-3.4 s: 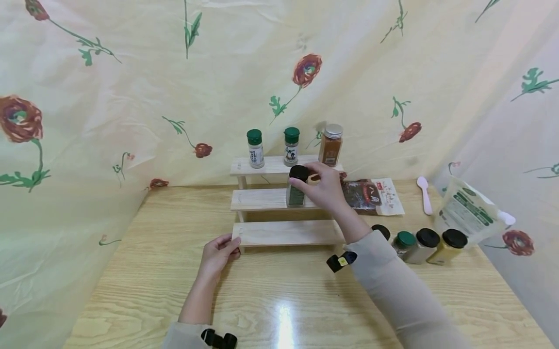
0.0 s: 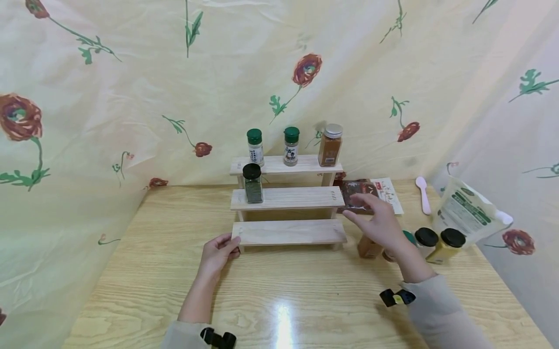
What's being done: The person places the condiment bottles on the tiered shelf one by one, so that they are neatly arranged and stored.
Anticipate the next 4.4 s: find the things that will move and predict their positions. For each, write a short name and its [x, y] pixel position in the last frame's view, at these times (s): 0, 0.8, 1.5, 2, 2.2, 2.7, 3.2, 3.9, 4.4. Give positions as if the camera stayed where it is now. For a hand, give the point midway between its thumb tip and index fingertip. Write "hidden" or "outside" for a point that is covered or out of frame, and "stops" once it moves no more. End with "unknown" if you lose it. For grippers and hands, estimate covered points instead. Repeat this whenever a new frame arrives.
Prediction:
black-capped jar of red-brown spice: [368, 247] [368, 247] [376, 243] [376, 221] [374, 213] [359, 198] [337, 189] [305, 183] [293, 183]
right hand: [356, 206] [382, 229] [380, 235] [385, 212] [384, 201] [369, 187] [348, 180] [312, 175] [298, 173]

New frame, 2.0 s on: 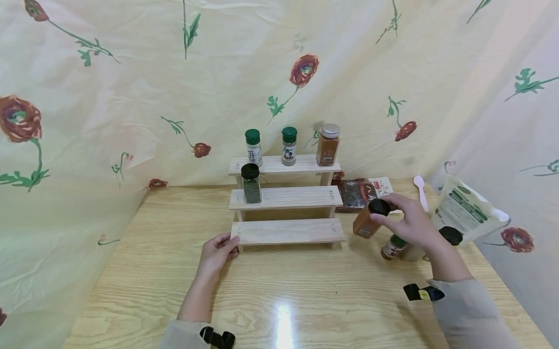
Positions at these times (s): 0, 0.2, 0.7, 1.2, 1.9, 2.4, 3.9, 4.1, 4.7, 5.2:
black-capped jar of red-brown spice: [371, 218] [370, 210] [355, 196] [335, 188] [303, 183] [291, 182] stops
right hand: [382, 211] [381, 200] [366, 186] [345, 180] [310, 175] [296, 173] [360, 212] [367, 217] [399, 226] [406, 237]

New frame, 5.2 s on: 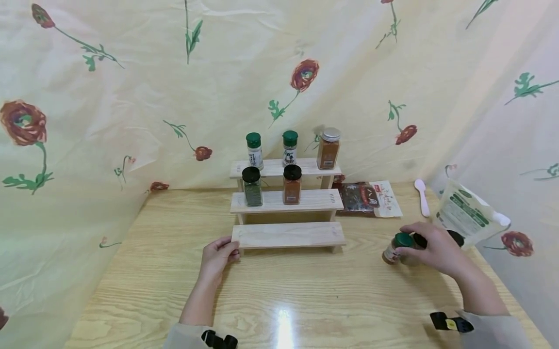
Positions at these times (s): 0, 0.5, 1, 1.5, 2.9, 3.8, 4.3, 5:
small green-capped bottle of red spice: [397, 248] [395, 240] [389, 227] [382, 216] [347, 188] [333, 186] stops
right hand: [407, 241] [407, 235] [403, 218] [397, 206] [362, 173] [343, 175] stops

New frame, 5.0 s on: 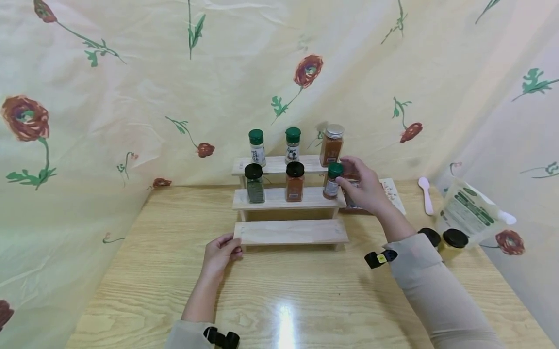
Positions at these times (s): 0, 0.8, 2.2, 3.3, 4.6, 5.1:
black-capped jar of beige powder: [429, 237] [429, 237] [429, 237] [422, 248] [406, 228] [391, 224]
right hand: [347, 169] [368, 187] [424, 220] [432, 239] [417, 223] [403, 216]

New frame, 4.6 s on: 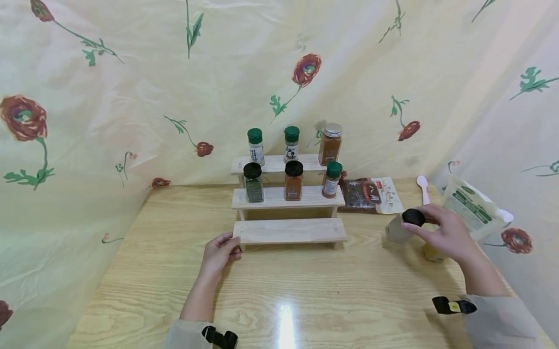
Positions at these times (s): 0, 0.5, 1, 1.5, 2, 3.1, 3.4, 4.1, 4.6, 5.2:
black-capped jar of beige powder: [404, 226] [390, 222] [374, 221] [357, 220] [339, 221] [288, 220] [276, 220] stops
right hand: [416, 221] [402, 214] [385, 213] [368, 211] [347, 213] [292, 213] [281, 214] [303, 214] [340, 215] [379, 221]

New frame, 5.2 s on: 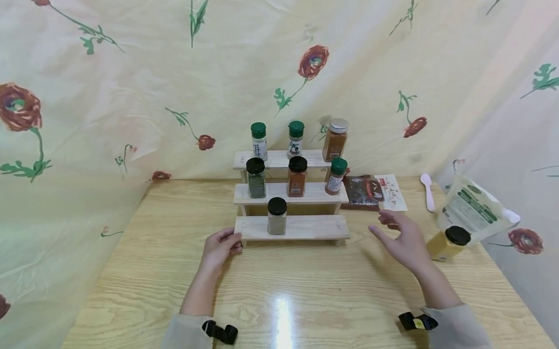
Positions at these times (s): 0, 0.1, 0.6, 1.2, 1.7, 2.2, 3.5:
black-capped jar of yellow powder: [448, 243] [448, 243] [448, 243] [446, 242] [434, 239] [408, 228] [338, 216]
right hand: [383, 219] [391, 220] [446, 219] [461, 234] [448, 231] [419, 221] [346, 207]

